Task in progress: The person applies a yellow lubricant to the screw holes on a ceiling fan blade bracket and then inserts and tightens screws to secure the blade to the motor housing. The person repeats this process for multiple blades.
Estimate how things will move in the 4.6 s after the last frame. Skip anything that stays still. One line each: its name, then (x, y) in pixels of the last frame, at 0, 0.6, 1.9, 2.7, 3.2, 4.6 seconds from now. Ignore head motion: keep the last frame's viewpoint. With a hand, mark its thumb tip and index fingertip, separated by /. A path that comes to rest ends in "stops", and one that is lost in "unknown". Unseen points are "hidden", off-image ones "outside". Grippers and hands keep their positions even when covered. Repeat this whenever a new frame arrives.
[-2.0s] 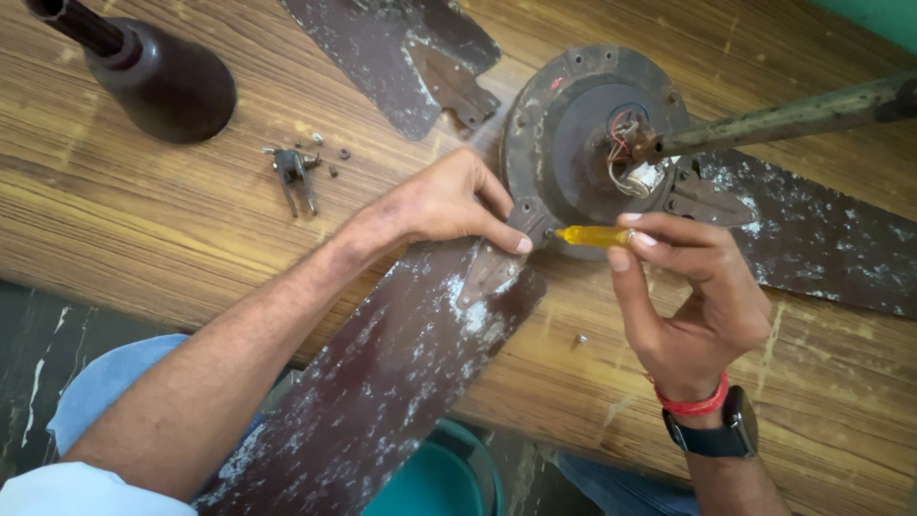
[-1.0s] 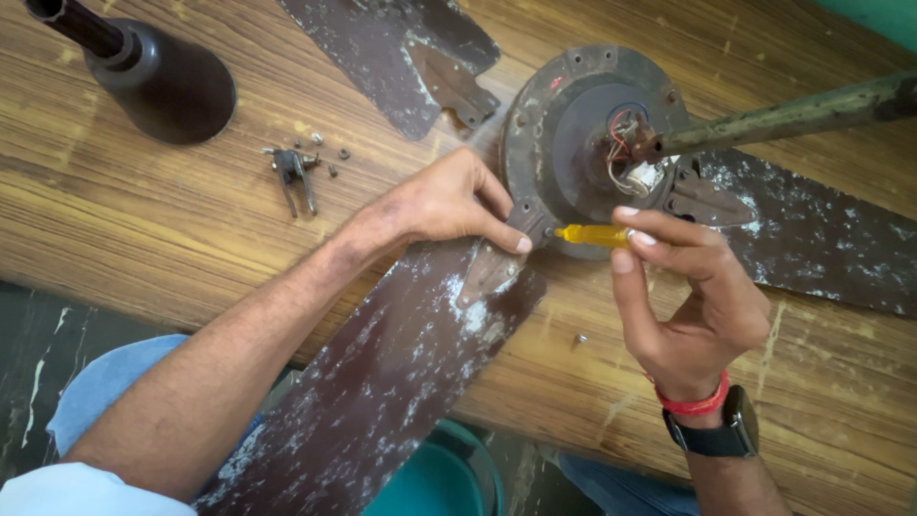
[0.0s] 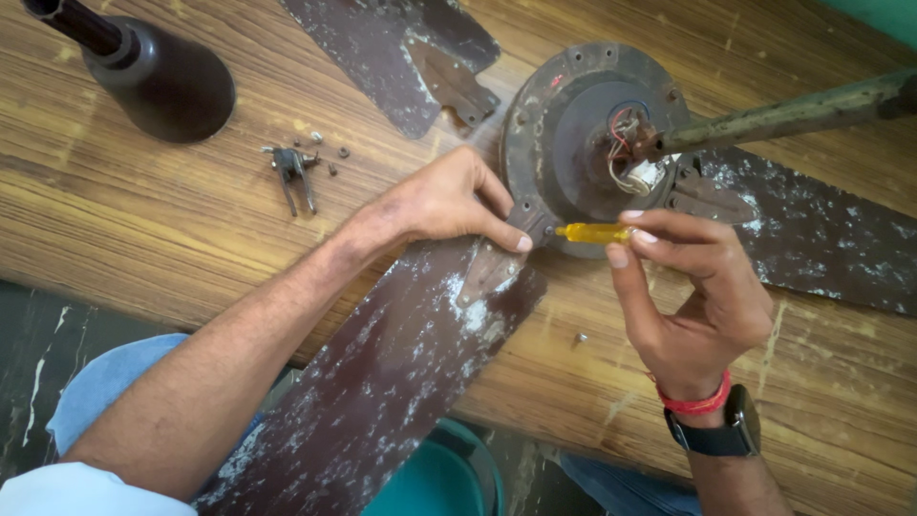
right hand: (620, 240)/(645, 238) (621, 240)/(645, 241) (623, 237)/(647, 234) (622, 243)/(646, 234) (619, 239)/(643, 234) (621, 233)/(644, 215)

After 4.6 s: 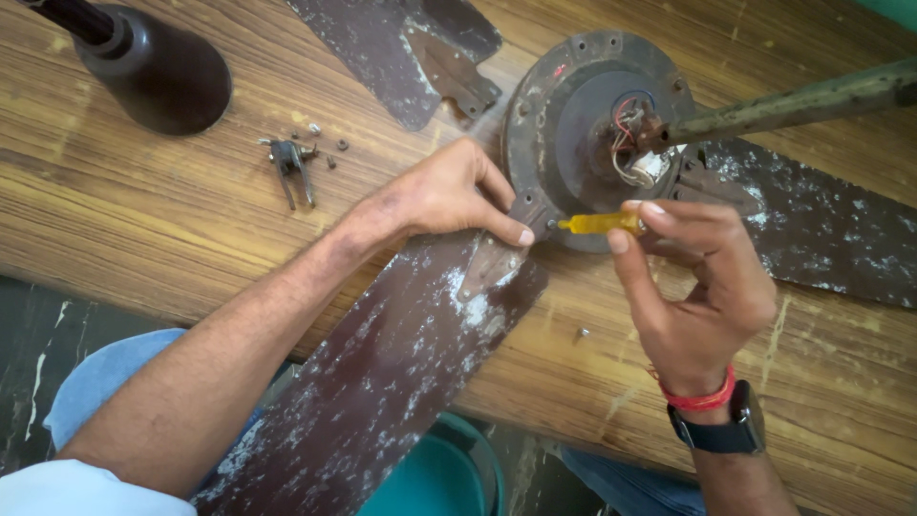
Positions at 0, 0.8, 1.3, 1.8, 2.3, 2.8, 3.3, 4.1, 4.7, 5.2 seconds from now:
yellow screwdriver: (600, 224) (603, 223) (626, 237) (592, 313) (563, 340) (532, 352) (530, 351) (540, 362) (546, 358) (631, 330)
small metal screw: (552, 224) (550, 222) (574, 238) stops
left hand: (520, 243)/(515, 222) (519, 242)/(511, 226) (518, 248)/(505, 237) (520, 241)/(509, 217) (521, 222)/(516, 218) (525, 224)/(519, 223) (523, 225)/(520, 224) (528, 249)/(521, 250) stops
right hand: (625, 228)/(649, 210) (625, 230)/(652, 219) (669, 233)/(693, 207) (567, 302)/(561, 284) (539, 316)/(528, 316) (511, 334)/(490, 348) (506, 334)/(480, 333) (509, 353)/(511, 385) (517, 353)/(521, 375) (599, 328)/(583, 314)

